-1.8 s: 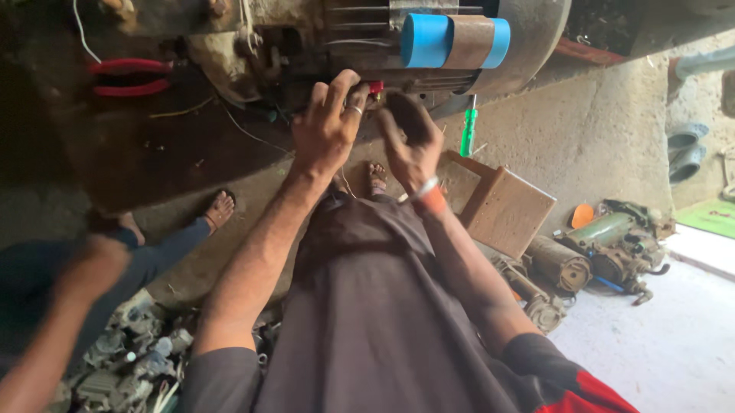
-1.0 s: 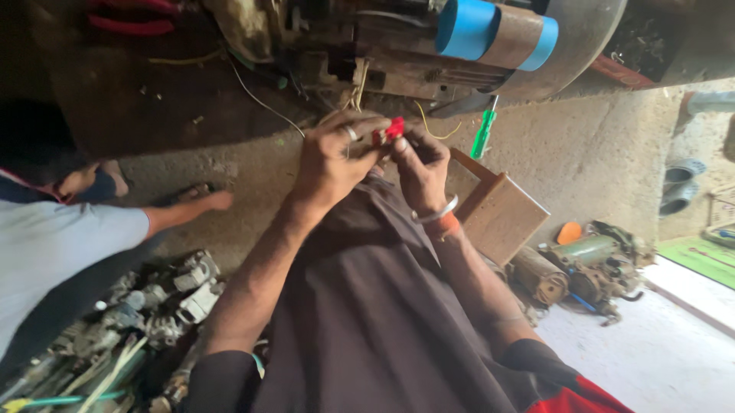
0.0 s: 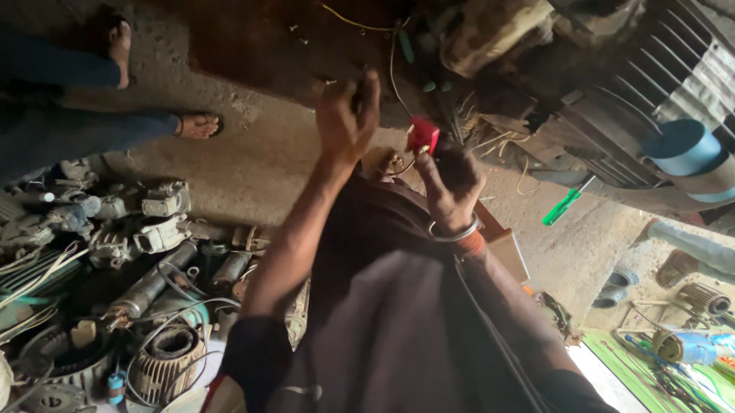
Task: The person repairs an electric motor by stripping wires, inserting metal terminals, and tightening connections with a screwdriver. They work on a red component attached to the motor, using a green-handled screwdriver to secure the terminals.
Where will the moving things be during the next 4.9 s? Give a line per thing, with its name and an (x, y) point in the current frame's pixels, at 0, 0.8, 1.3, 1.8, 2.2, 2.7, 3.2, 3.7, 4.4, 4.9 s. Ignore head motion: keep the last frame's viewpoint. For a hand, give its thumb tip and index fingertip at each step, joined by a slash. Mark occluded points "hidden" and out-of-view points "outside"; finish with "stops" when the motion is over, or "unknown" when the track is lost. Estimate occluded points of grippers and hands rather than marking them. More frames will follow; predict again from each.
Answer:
red terminal block: (421, 135) (420, 160) (422, 164) (433, 167) (461, 184) (470, 191) (480, 201) (478, 199) (544, 166) (541, 118)
small metal screw: (330, 81) (329, 89) (335, 76) (389, 154) (463, 199) (477, 202) hidden hidden hidden hidden
left hand: (369, 78)/(367, 97) (328, 96)/(324, 81) (334, 89)/(329, 73) (372, 157)/(375, 150) (450, 205)/(451, 195) (468, 211)/(468, 205) (474, 215)/(474, 202) (472, 205)/(459, 187) (511, 159)/(525, 131) (514, 200)/(522, 155)
right hand: (421, 158)/(431, 147) (425, 177)/(430, 170) (427, 181)/(431, 174) (439, 190)/(445, 180) (461, 210)/(475, 198) (468, 213)/(480, 199) (478, 219)/(492, 206) (483, 222)/(495, 203) (538, 171)/(561, 160) (535, 138)/(559, 131)

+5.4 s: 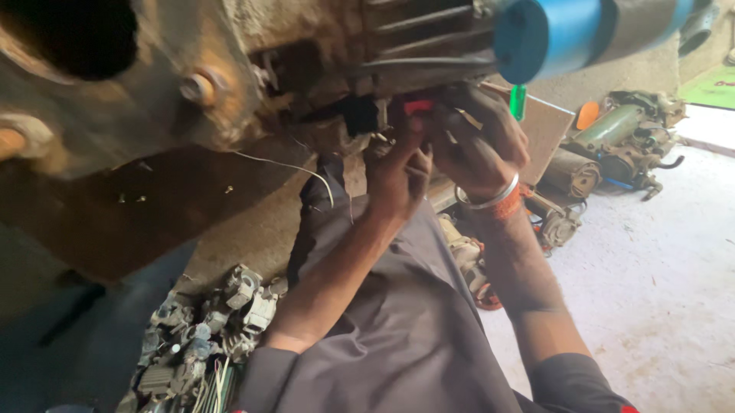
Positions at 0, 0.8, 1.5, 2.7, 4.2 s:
red terminal block: (418, 108) (432, 95) (402, 90) hidden (406, 74)
green-handled screwdriver: (518, 101) (518, 101) (518, 101) (429, 221) (425, 200)
left hand: (411, 140)/(409, 116) (423, 115)/(418, 95) (379, 113)/(376, 78) (374, 88)/(376, 65) (381, 90)/(391, 63)
right hand: (439, 106)/(444, 107) (444, 99)/(444, 100) (541, 87)/(557, 80) (444, 293)/(463, 278) (458, 289)/(446, 285)

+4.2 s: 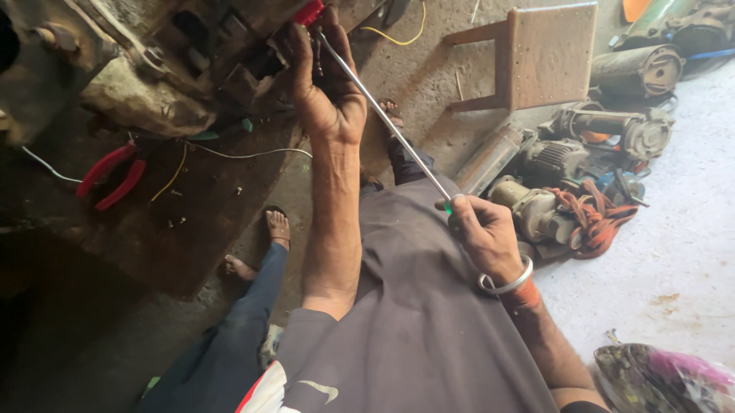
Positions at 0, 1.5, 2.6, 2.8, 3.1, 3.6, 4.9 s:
red terminal block: (308, 13) (312, 20) hidden hidden (311, 33) (345, 19) (345, 19)
green-handled screwdriver: (393, 130) (395, 134) (414, 126) (410, 131) (398, 127) (531, 21) (472, 45)
small metal screw: (238, 190) (238, 190) (238, 190) (238, 190) (238, 190) hidden (337, 154)
left hand: (297, 37)/(303, 13) (303, 46)/(307, 20) (327, 47)/(322, 29) (316, 53)/(311, 30) (309, 62)/(318, 31) (250, 183)/(250, 184) (335, 128)/(338, 116)
right hand: (451, 203)/(443, 205) (457, 203)/(445, 210) (462, 202)/(455, 184) (466, 201)/(455, 189) (463, 205)/(451, 190) (547, 94)/(548, 72) (347, 123)/(345, 122)

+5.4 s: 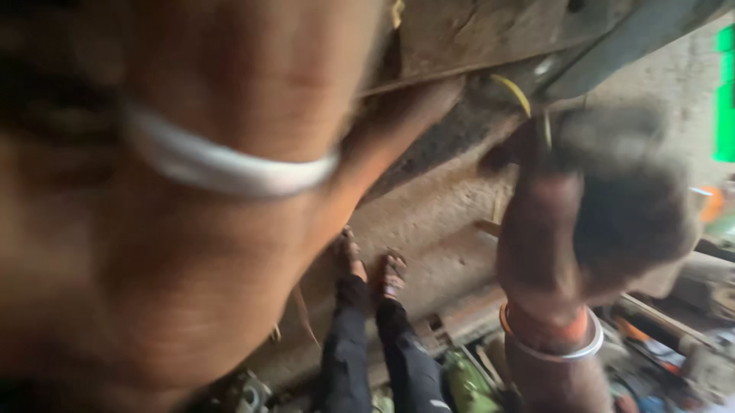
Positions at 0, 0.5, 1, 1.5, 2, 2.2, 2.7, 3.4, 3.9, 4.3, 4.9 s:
green-handled screwdriver: (725, 98) (725, 98) (725, 98) (725, 98) (725, 98) outside (506, 239) (451, 215) (446, 216) (445, 221) (466, 225)
left hand: (544, 202)/(563, 163) (521, 176)/(493, 138) (499, 205)/(516, 149) unknown
right hand: (556, 164)/(569, 128) (443, 293)/(434, 278) (553, 88)/(540, 98) outside outside outside outside/(626, 412) outside outside/(588, 405) outside/(534, 407) outside

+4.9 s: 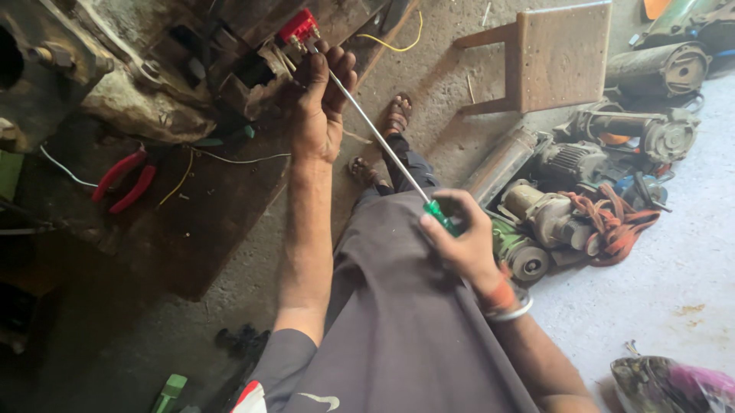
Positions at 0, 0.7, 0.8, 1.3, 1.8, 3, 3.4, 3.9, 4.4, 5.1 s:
green-handled screwdriver: (382, 142) (390, 150) (392, 144) (384, 146) (376, 141) (378, 137) (381, 135) (384, 140) (459, 92) outside
cream-sleeved motor lead wires: (285, 64) (285, 64) (285, 64) (285, 64) (285, 64) (285, 64) (285, 64) (285, 64) (299, 53) (316, 40)
left hand: (316, 63)/(323, 46) (312, 60)/(326, 44) (313, 54)/(325, 41) (321, 59)/(327, 42) (313, 55)/(316, 31) (302, 59)/(308, 37) (309, 62)/(314, 42) (310, 58)/(316, 36) (312, 61)/(294, 56) (344, 52)/(344, 51)
right hand: (436, 212)/(432, 198) (444, 208)/(436, 202) (446, 208)/(446, 201) (426, 209)/(422, 197) (422, 212)/(428, 188) (426, 203)/(428, 179) (435, 195)/(427, 186) (440, 188)/(423, 196) (509, 155)/(497, 147) outside

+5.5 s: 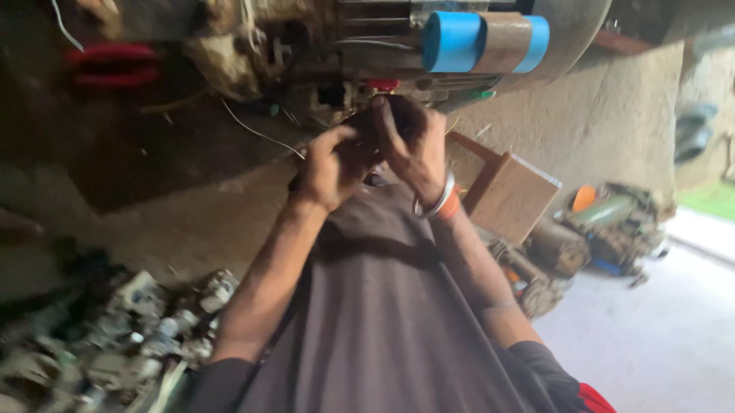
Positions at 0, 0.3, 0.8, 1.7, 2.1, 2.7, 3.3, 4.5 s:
cream-sleeved motor lead wires: (351, 101) (338, 112) (322, 108) (335, 106) (351, 116) (325, 123) (335, 123) (338, 123)
left hand: (349, 127)/(376, 121) (337, 121)/(360, 112) (369, 114)/(383, 107) (347, 101)/(359, 94) (365, 89)/(386, 94) (338, 99)/(360, 98) (348, 110)/(362, 103) (352, 129)/(360, 132)
right hand: (381, 100)/(378, 106) (341, 85)/(346, 85) (308, 96)/(319, 87) (343, 96)/(346, 92) (360, 96)/(362, 99) (336, 109)/(340, 100) (334, 118)/(338, 102) (343, 120)/(345, 101)

